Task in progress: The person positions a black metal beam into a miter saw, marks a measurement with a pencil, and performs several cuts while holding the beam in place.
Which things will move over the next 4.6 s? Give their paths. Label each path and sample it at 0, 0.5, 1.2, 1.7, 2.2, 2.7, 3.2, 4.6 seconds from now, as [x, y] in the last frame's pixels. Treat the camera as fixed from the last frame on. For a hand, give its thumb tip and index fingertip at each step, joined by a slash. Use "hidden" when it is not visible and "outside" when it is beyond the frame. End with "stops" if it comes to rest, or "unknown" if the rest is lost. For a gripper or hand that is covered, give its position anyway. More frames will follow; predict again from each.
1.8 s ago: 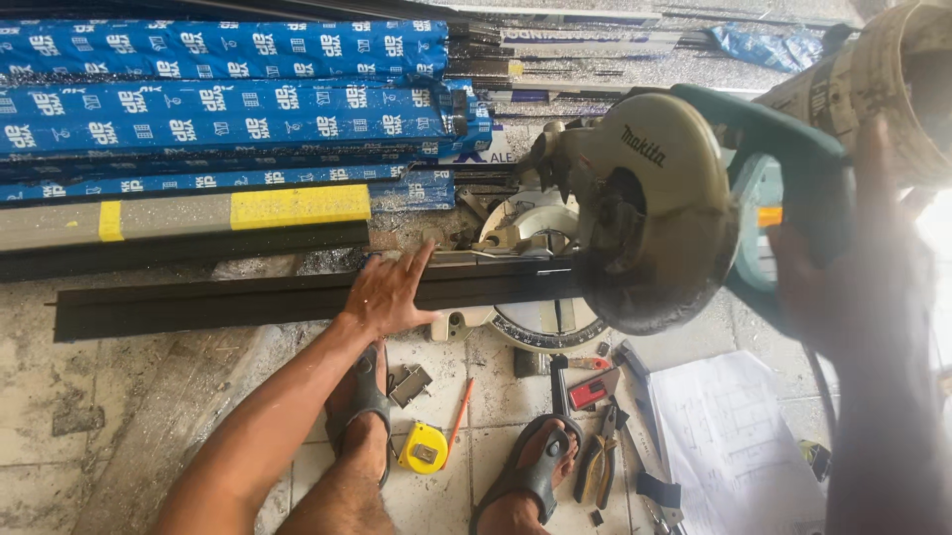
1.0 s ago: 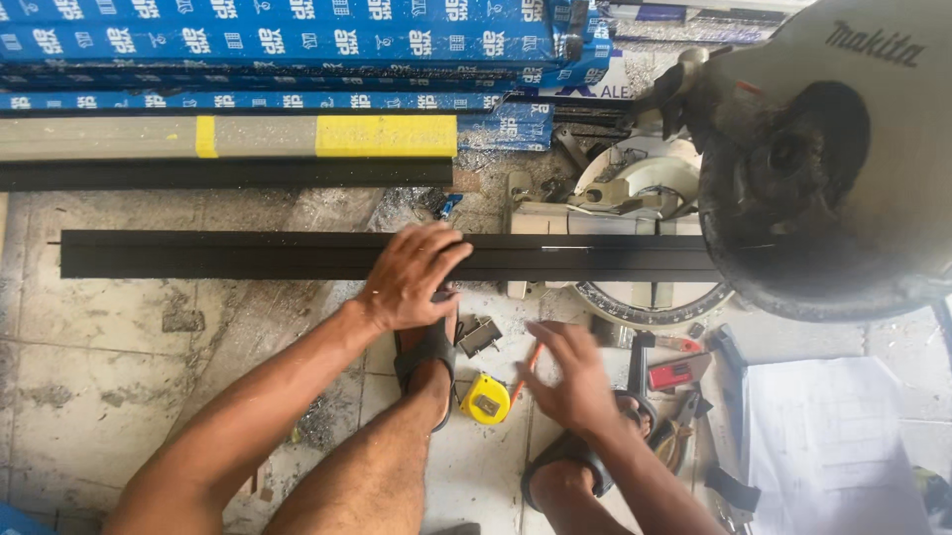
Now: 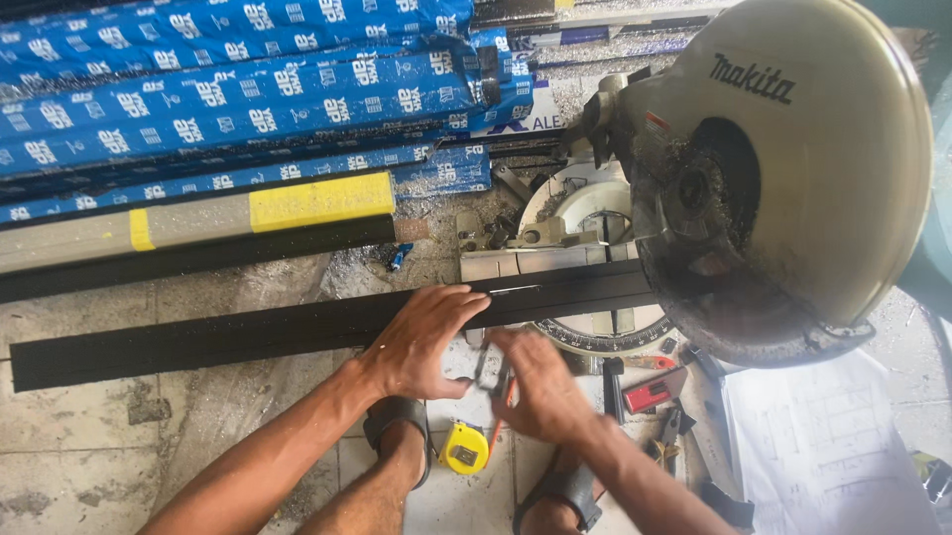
small aluminium profile offcut: [492, 369] [514, 296] [518, 300] [517, 300] [506, 318] [505, 322] stops
left hand: [463, 378]/[485, 304] [508, 325]/[504, 248] [520, 331]/[510, 249] [509, 327]/[511, 251] [495, 338]/[502, 276] [492, 338]/[499, 283] [493, 340]/[495, 277] [494, 326]/[499, 275]
right hand: [493, 397]/[486, 334] [525, 322]/[515, 250] [537, 328]/[536, 265] [539, 330]/[542, 262] [573, 345]/[570, 280] [571, 345]/[567, 277] [566, 338]/[567, 278] [562, 324]/[567, 275]

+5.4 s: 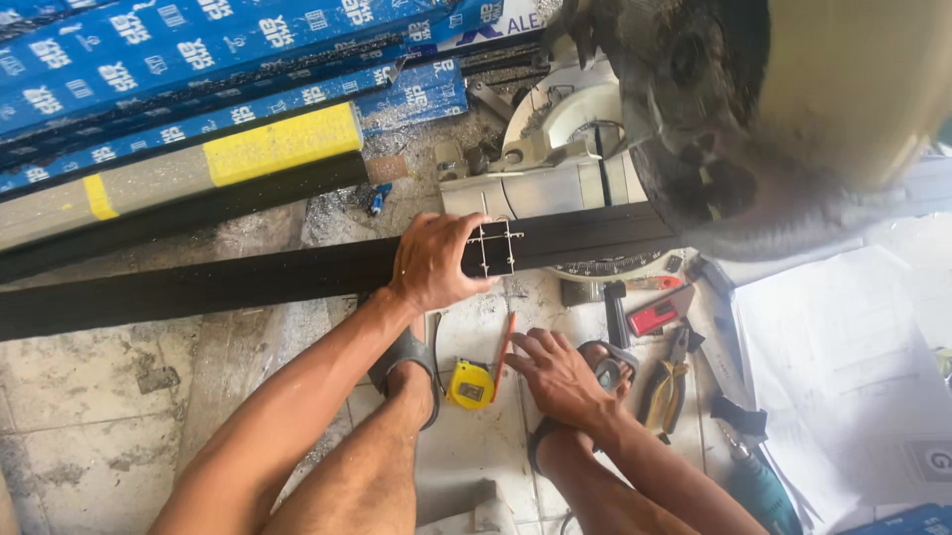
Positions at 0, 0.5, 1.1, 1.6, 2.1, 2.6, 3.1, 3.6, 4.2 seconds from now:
orange pencil: [504, 348] [508, 384] [582, 355] [578, 311] [566, 301] stops
right hand: [530, 367]/[508, 357] [527, 368]/[527, 362] [543, 348]/[551, 345] [533, 286]/[528, 284] [527, 283]/[522, 279] stops

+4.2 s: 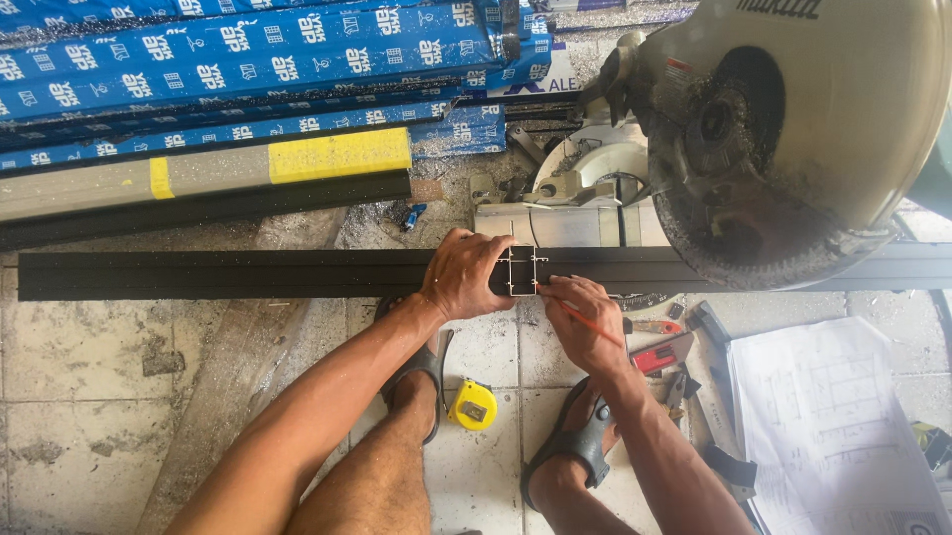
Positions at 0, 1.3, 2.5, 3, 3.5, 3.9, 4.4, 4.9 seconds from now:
long black metal beam: [469, 273] [470, 273] [450, 266] [508, 237] [528, 231] stops
Makita miter saw: [781, 126] [781, 126] [781, 126] [781, 113] [767, 155] [732, 190] [723, 202] [718, 204]
small aluminium profile offcut: [522, 270] [524, 269] [494, 345] stops
orange pencil: [583, 320] [512, 340] [521, 406] stops
left hand: [511, 296]/[515, 244] [502, 288]/[514, 242] [427, 311]/[419, 261] [447, 276]/[443, 214] [466, 273]/[461, 211] stops
right hand: [548, 299]/[543, 295] [503, 308]/[498, 310] [863, 293]/[861, 296] outside outside [844, 313]/outside [824, 323]/outside [816, 327]/outside

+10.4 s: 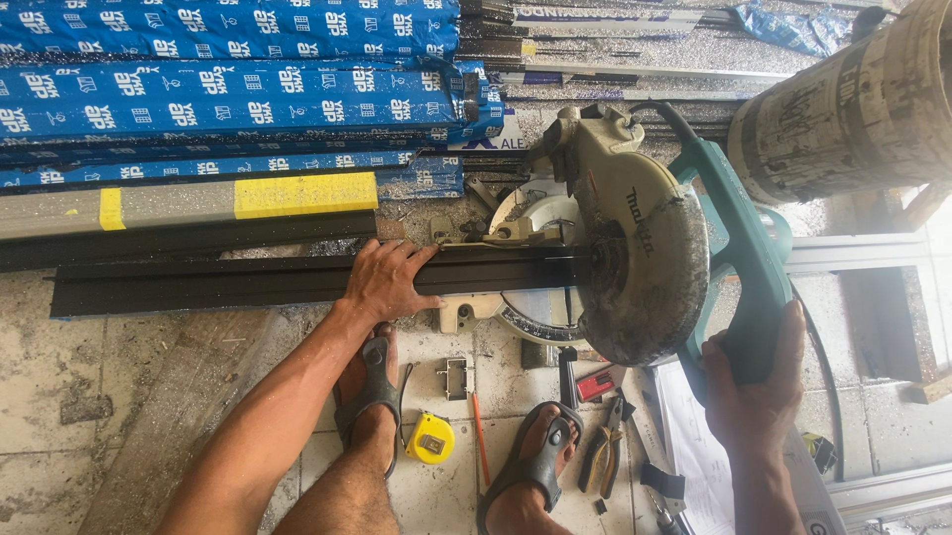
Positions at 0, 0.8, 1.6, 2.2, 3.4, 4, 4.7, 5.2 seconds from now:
left hand: [440, 307]/[435, 246] [441, 306]/[435, 244] [444, 306]/[435, 237] [445, 305]/[435, 231] [451, 306]/[440, 227] [453, 304]/[443, 227] [458, 305]/[445, 218] [460, 305]/[447, 218]

